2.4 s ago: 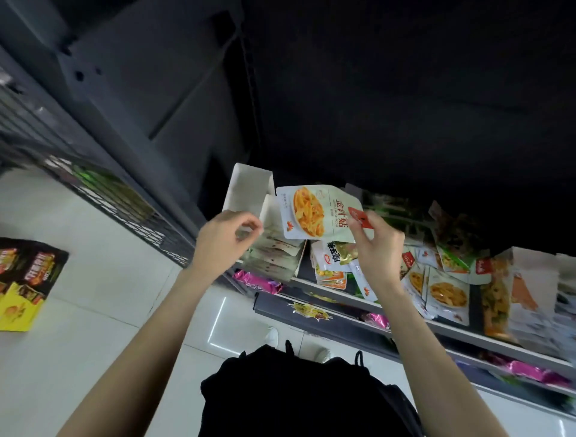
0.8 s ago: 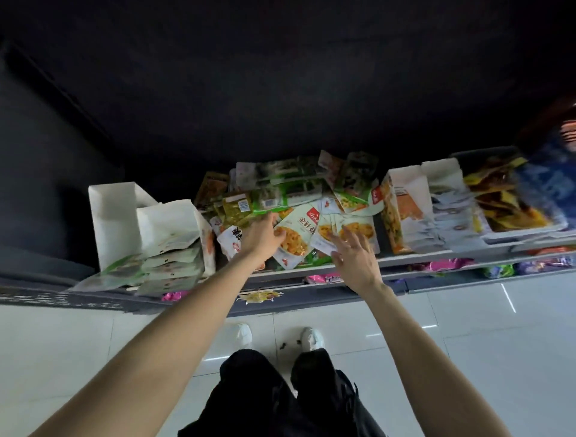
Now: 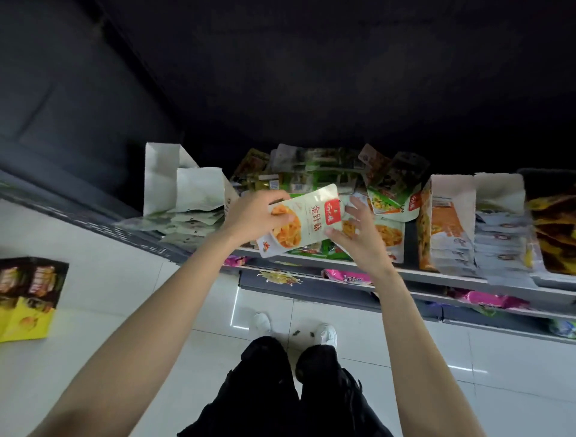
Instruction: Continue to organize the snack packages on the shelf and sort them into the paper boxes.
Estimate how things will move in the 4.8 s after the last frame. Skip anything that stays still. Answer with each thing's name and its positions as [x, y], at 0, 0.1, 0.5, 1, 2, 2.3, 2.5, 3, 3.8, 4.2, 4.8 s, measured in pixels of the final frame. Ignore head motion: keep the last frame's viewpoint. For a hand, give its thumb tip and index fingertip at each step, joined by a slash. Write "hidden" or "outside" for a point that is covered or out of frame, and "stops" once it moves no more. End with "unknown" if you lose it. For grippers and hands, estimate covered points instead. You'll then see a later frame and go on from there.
white enoki mushroom packet: [301, 221] [295, 229] [237, 202] [185, 190] hidden hidden hidden hidden hidden hidden hidden
white enoki mushroom packet: [346, 230] [346, 230] [346, 230] [346, 230] [346, 230] [346, 230] [346, 230] [328, 225] [245, 205] [187, 175] [190, 205]
left hand: [295, 215]/[295, 207] [284, 223]/[285, 217] [178, 211]/[173, 199] [182, 225]/[182, 220] [259, 231]/[257, 225] [327, 238]/[318, 227] [340, 232]/[332, 227] [298, 219]/[299, 220] [188, 209]/[185, 196] [184, 222]/[192, 209] [182, 223]/[184, 220]
right hand: [325, 229]/[346, 200] [307, 232]/[318, 209] [254, 198]/[263, 195] [210, 191]/[191, 180] [303, 253]/[301, 240] [363, 260]/[364, 240] [360, 254]/[361, 239] [367, 249]/[361, 239] [277, 204]/[274, 206] [220, 175]/[203, 165] [186, 203]/[194, 199]

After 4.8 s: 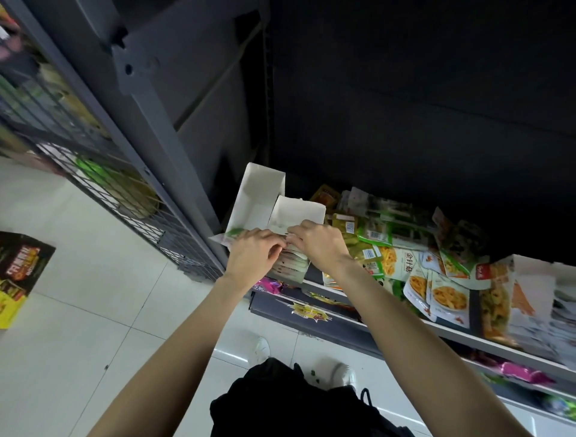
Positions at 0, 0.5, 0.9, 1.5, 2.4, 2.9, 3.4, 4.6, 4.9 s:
white enoki mushroom packet: [449, 299] [449, 299] [449, 299] [449, 299] [449, 299] [454, 298] [439, 294] [294, 230] [298, 225]
gold and white konjac packet: [362, 259] [362, 259] [361, 254] [452, 263] outside hidden hidden hidden hidden
left hand: [279, 250]/[284, 248] [374, 268]/[366, 249] [349, 271]/[356, 245] [443, 280]/[438, 275] [516, 302]/[511, 269] [443, 294]/[431, 281] [438, 302]/[423, 286] [284, 250]/[289, 245] [282, 247]/[285, 243]
right hand: [290, 233]/[292, 228] [400, 299]/[404, 277] [403, 302]/[404, 283] [456, 294]/[460, 293] outside [483, 310]/[474, 291] [458, 308]/[453, 297] [308, 233]/[304, 230] [325, 225]/[318, 222]

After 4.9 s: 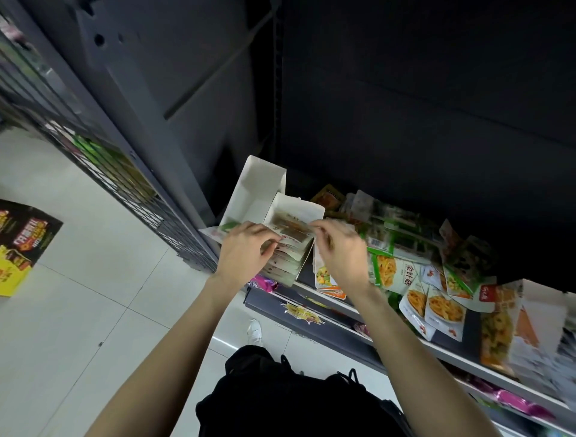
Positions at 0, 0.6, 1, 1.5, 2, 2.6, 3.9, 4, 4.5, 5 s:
white enoki mushroom packet: [445, 311] [445, 311] [445, 311] [445, 311] [445, 311] [445, 311] [444, 314] [447, 314] [411, 309] [307, 194]
gold and white konjac packet: hidden [340, 250] [364, 238] [512, 328] outside outside hidden hidden hidden hidden
left hand: [274, 246]/[278, 243] [291, 241]/[294, 213] [315, 233]/[311, 215] [505, 317]/[507, 311] outside/[555, 306] [565, 342]/[562, 312] [424, 315]/[422, 315] [424, 314]/[422, 307] [339, 297]/[342, 285] [283, 240]/[290, 221]
right hand: [321, 228]/[314, 224] [329, 275]/[348, 252] [387, 260]/[377, 257] [553, 352]/[563, 335] outside outside [473, 329]/[470, 317] [480, 334]/[482, 325] [438, 314]/[441, 302] [344, 210]/[337, 200]

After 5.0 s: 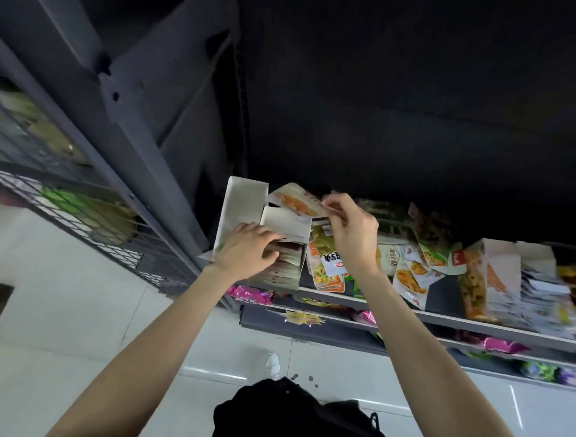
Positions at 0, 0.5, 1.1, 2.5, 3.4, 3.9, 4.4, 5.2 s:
white enoki mushroom packet: [298, 201] [292, 230] hidden hidden hidden hidden hidden hidden
gold and white konjac packet: [328, 249] [327, 248] [327, 248] outside outside hidden hidden hidden
green panda bamboo shoot packet: [436, 240] [436, 240] [436, 240] [436, 240] [436, 240] [436, 240] [426, 252] [412, 259]
left hand: [280, 249]/[282, 230] [271, 252]/[274, 240] [283, 263]/[280, 248] [498, 270]/[480, 244] [491, 279]/[480, 261] [396, 288]/[389, 272] [396, 284]/[388, 266] [423, 268]/[409, 250]
right hand: [333, 210]/[326, 201] [303, 233]/[288, 225] [318, 272]/[331, 250] outside outside [437, 282]/[432, 260] [410, 302]/[407, 281] [449, 274]/[460, 262]

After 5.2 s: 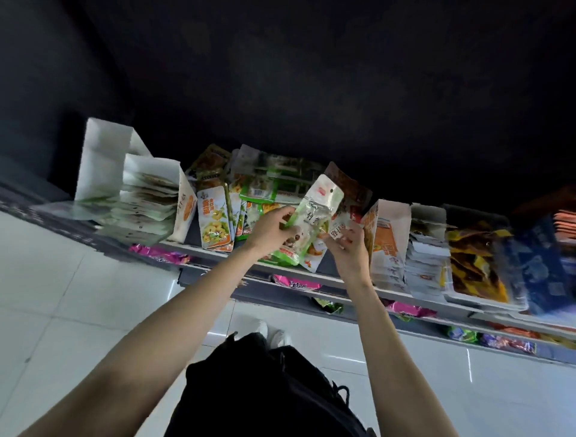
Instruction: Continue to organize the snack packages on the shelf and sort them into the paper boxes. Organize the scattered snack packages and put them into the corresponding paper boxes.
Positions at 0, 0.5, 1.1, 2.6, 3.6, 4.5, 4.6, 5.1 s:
green panda bamboo shoot packet: [309, 219] [157, 197] [85, 195] hidden hidden hidden hidden hidden
green panda bamboo shoot packet: hidden hidden hidden [259, 205] [191, 179] [78, 198] [79, 195] [71, 184]
left hand: [302, 227]/[296, 208] [125, 221]/[120, 205] [43, 214]/[43, 212] [235, 223]/[223, 208] [172, 222]/[178, 216] [60, 227]/[68, 221] [53, 228]/[61, 222] [213, 193]/[215, 194]
right hand: [325, 233]/[345, 221] [164, 204]/[168, 193] [86, 194]/[91, 194] [268, 234]/[265, 213] [201, 187]/[202, 183] [96, 205]/[96, 202] [95, 205]/[94, 202] [273, 207]/[267, 197]

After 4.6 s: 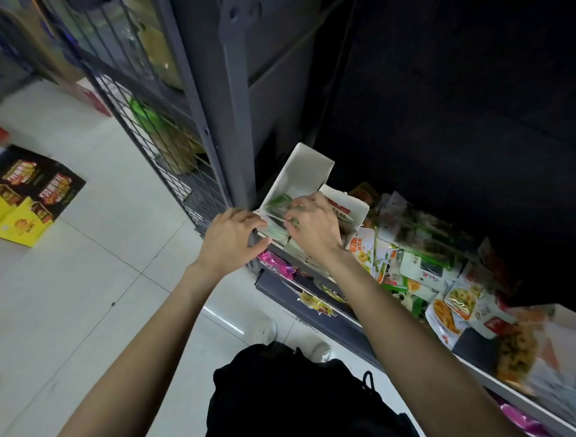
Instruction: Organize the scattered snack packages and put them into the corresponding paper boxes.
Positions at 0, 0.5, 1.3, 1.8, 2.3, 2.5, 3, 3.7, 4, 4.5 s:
green panda bamboo shoot packet: [281, 208] [304, 208] hidden hidden hidden hidden hidden hidden hidden hidden
green panda bamboo shoot packet: hidden hidden [407, 261] [388, 263] [417, 237] [340, 190] [285, 202] [280, 210] stops
orange and white snack packet: [363, 250] [363, 250] [363, 250] [363, 250] [363, 250] [363, 250] [363, 250] [363, 250] [363, 250] [384, 261]
left hand: [269, 237]/[262, 228] [424, 259]/[422, 258] [387, 266]/[373, 254] [381, 283]/[364, 266] [388, 252]/[389, 241] [313, 185]/[304, 178] [280, 205]/[279, 185] [373, 283]/[375, 279] [378, 287]/[367, 259] [372, 280]/[374, 258]
right hand: [290, 221]/[289, 218] [446, 278]/[440, 265] [438, 291]/[432, 278] [416, 288]/[409, 268] [450, 242]/[458, 231] [372, 206]/[377, 200] [304, 225]/[296, 210] [390, 282]/[386, 274] [404, 308]/[407, 290] [412, 298]/[412, 282]

